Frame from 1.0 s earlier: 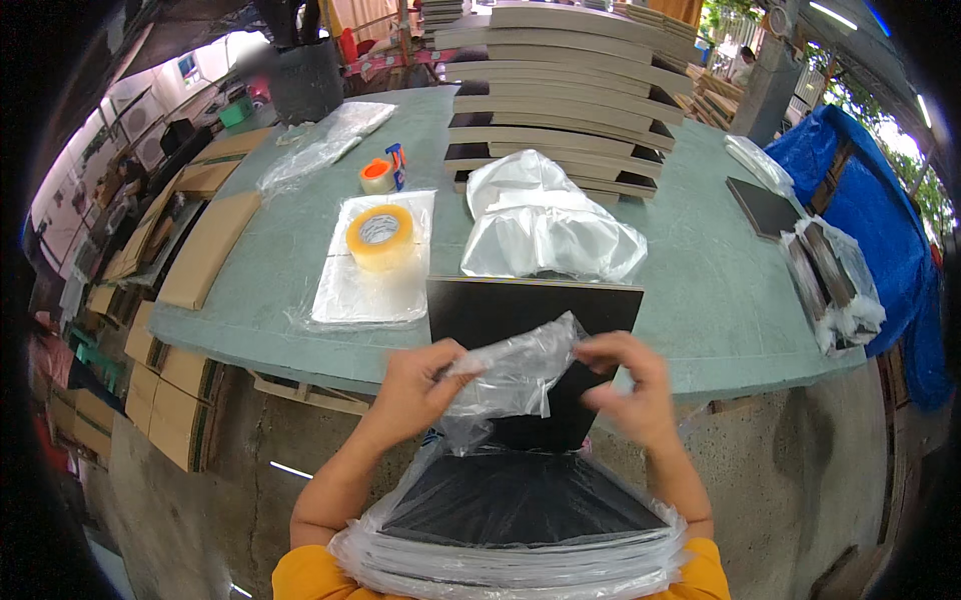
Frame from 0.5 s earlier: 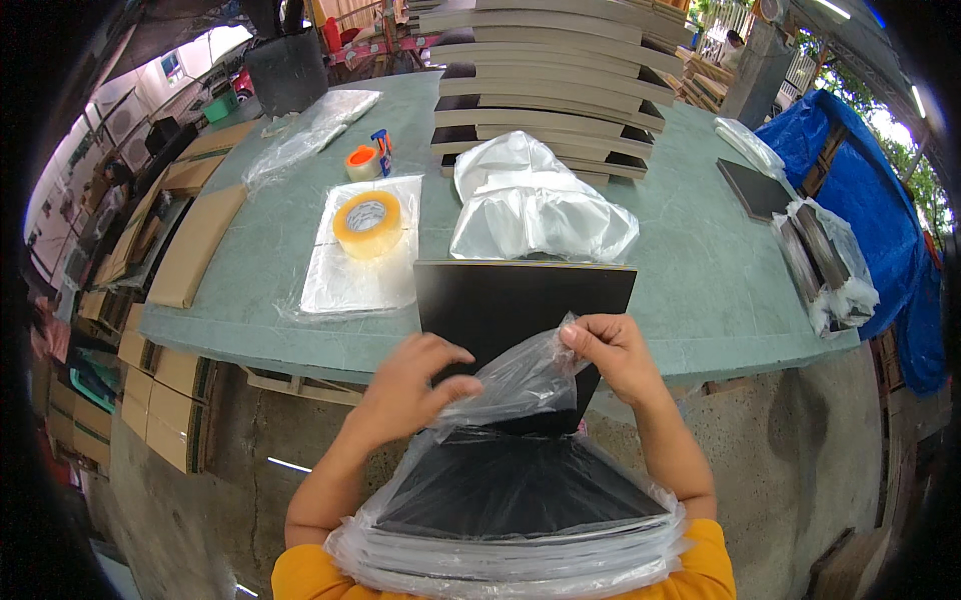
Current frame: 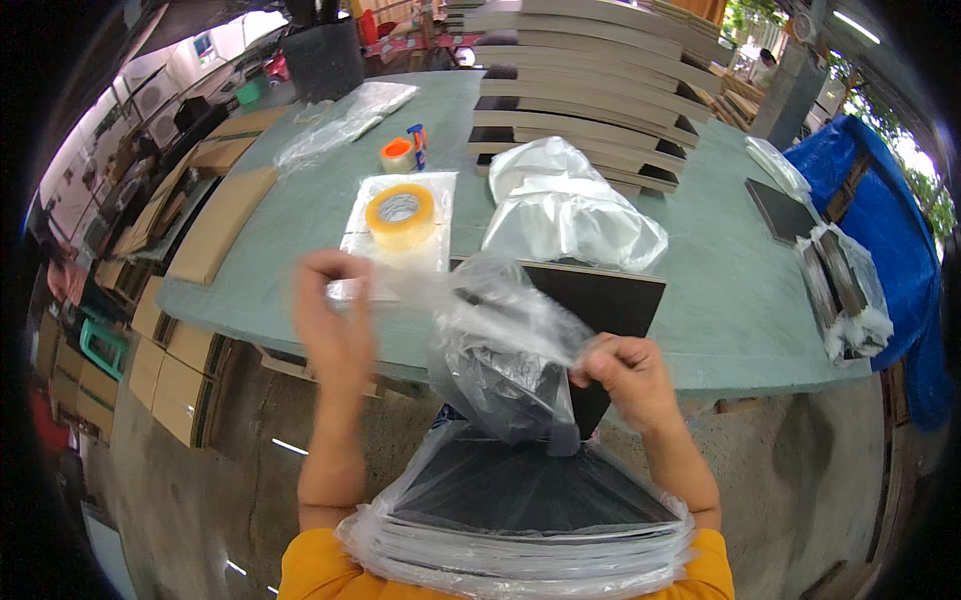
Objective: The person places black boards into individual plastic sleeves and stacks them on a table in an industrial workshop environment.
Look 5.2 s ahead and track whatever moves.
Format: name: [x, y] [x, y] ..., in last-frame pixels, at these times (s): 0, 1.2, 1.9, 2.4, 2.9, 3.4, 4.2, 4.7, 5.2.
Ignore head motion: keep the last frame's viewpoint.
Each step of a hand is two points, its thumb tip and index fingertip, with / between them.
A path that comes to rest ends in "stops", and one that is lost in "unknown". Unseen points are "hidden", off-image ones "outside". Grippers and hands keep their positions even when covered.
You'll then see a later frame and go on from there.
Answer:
clear plastic sleeve: [503, 348] [540, 422] [529, 340] [534, 347] [538, 471] [524, 462] [517, 502] [516, 477] [524, 468]
black board with white back: [578, 330] [578, 330] [532, 357] [533, 381] [541, 475] [527, 469] [517, 506] [515, 480] [525, 470]
clear plastic sleeve: hidden hidden hidden hidden hidden hidden hidden [577, 224] [568, 199]
left hand: [412, 298]/[402, 285] [489, 468]/[479, 457] [417, 317]/[452, 270] [422, 332]/[447, 294] [437, 439]/[450, 441] [443, 432]/[445, 432] [488, 466]/[500, 452] [589, 221]/[591, 207] [583, 160]/[575, 156]
right hand: [605, 360]/[596, 365] [679, 363]/[682, 350] [676, 335]/[660, 289] [684, 360]/[678, 331] [611, 443]/[603, 448] [613, 431]/[611, 435] [545, 471]/[530, 460] [536, 451]/[531, 448] [545, 449]/[538, 449]

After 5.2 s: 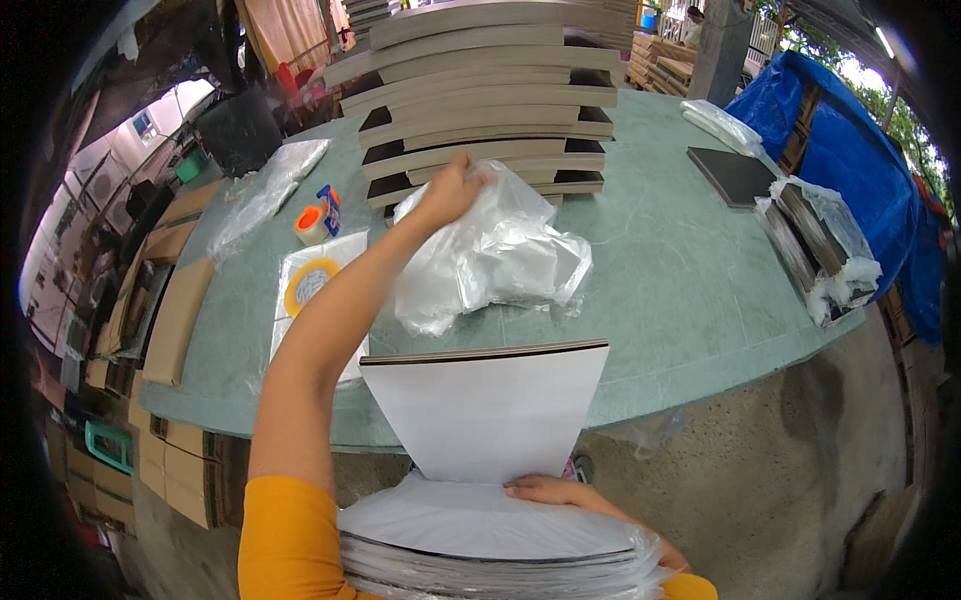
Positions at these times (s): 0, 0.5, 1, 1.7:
clear plastic sleeve: [488, 520] [471, 525] outside outside
black board with white back: [488, 523] [470, 529] outside outside
clear plastic sleeve: [473, 240] [402, 168] [441, 479] [408, 482]
left hand: [479, 193]/[473, 188] [305, 196]/[339, 186] [440, 468]/[428, 475] [376, 437]/[385, 425]
right hand: [510, 495]/[509, 491] [504, 520]/[483, 511] [485, 465]/[485, 422] [451, 496]/[452, 472]

